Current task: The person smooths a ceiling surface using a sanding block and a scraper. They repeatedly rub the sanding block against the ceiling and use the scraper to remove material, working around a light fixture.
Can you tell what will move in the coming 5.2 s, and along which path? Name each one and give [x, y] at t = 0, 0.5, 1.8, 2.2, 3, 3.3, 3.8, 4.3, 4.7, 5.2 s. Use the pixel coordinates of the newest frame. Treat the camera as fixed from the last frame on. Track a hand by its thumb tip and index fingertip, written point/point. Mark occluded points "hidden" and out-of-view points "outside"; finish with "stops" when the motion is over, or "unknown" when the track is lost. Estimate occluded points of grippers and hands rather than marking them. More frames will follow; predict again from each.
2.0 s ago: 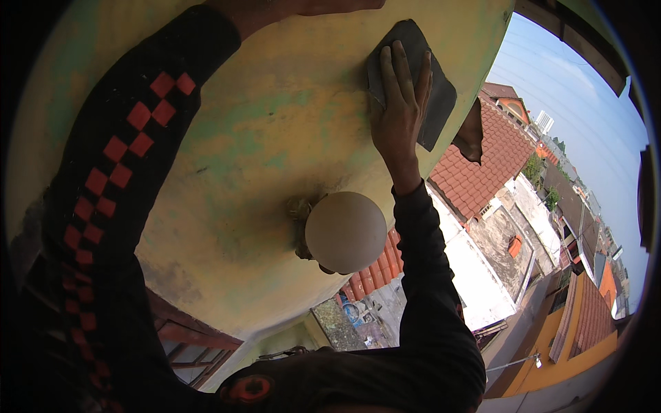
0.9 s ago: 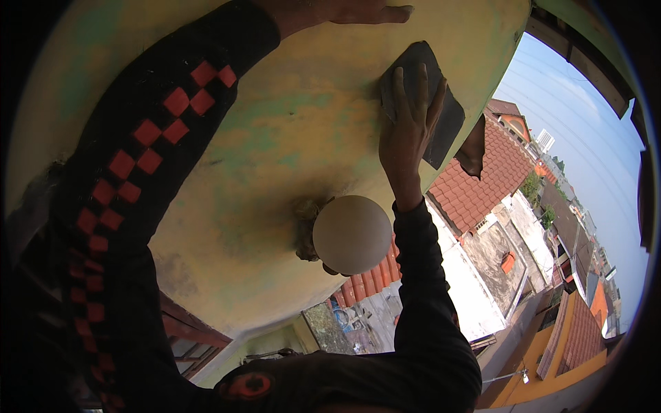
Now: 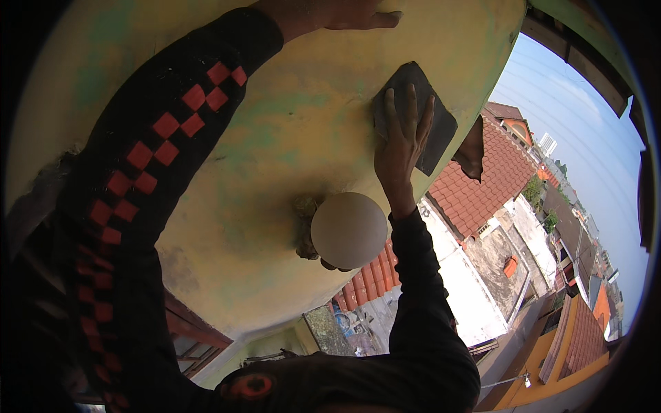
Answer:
dark gray sandpaper sheet: [416, 117] [469, 196] [337, 298] [288, 328] [256, 313] [266, 317] [271, 320] [308, 314] [321, 325] [297, 328]
left hand: [399, 14]/outside [375, 74]/[419, 44] [262, 310]/[249, 294] [274, 323]/[274, 323] [213, 320]/[211, 313] [215, 328]/[215, 321] [250, 320]/[238, 306] [210, 387]/[209, 366] [352, 391]/[364, 378] [312, 374]/[316, 360]
right hand: [383, 122]/[387, 88] [475, 206]/[489, 188] [353, 281]/[344, 279] [304, 307]/[295, 310] [278, 304]/[269, 310] [290, 306]/[281, 314] [292, 313]/[285, 318] [327, 303]/[320, 310] [338, 318]/[333, 319] [318, 321]/[312, 325]

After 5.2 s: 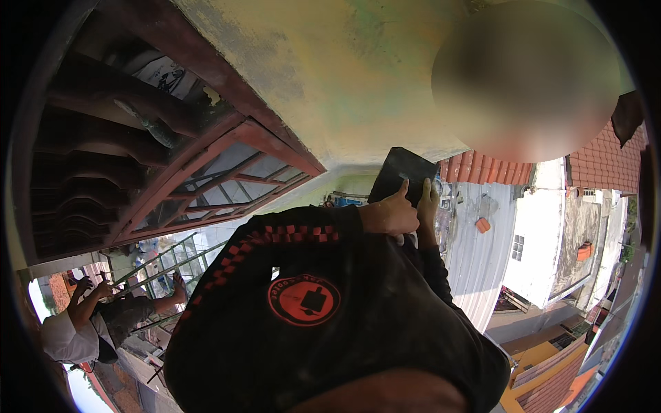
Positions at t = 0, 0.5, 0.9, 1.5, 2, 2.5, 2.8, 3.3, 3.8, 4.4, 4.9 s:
dark gray sandpaper sheet: [403, 179] [360, 168] [335, 157] [362, 153] [363, 154] [365, 153] [340, 142] [359, 163] [305, 89] outside outside
left hand: [396, 241]/[408, 225] [338, 164]/[340, 170] [323, 155]/[327, 166] [337, 157]/[344, 149] [331, 148]/[333, 144] [355, 156]/[357, 145] [329, 137]/[339, 129] [357, 150]/[334, 93] [328, 123]/[291, 83] outside outside
right hand: [427, 181]/[418, 182] [382, 151]/[375, 148] [319, 187]/[332, 126] [349, 179]/[379, 119] [352, 186]/[375, 131] [370, 151]/[400, 121] [352, 170]/[374, 121] [378, 147]/[366, 131] [332, 156]/[318, 119] [561, 107]/[564, 98] [551, 71]/[559, 66]

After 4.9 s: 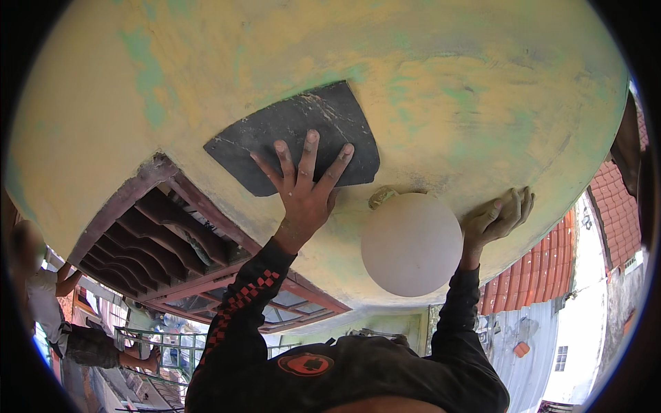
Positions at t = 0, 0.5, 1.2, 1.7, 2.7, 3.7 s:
dark gray sandpaper sheet: [297, 139] [297, 166] [239, 256] [363, 303] [382, 304] [317, 299]
left hand: [329, 171]/[347, 150] [327, 192]/[343, 166] [232, 297]/[225, 278] [336, 293]/[341, 290] [358, 288]/[363, 280] [288, 274]/[292, 266]
right hand: [503, 201]/[515, 188] [499, 202]/[510, 190] [499, 206]/[514, 194] [360, 320]/[362, 309] [392, 316]/[393, 309] [328, 309]/[321, 295]

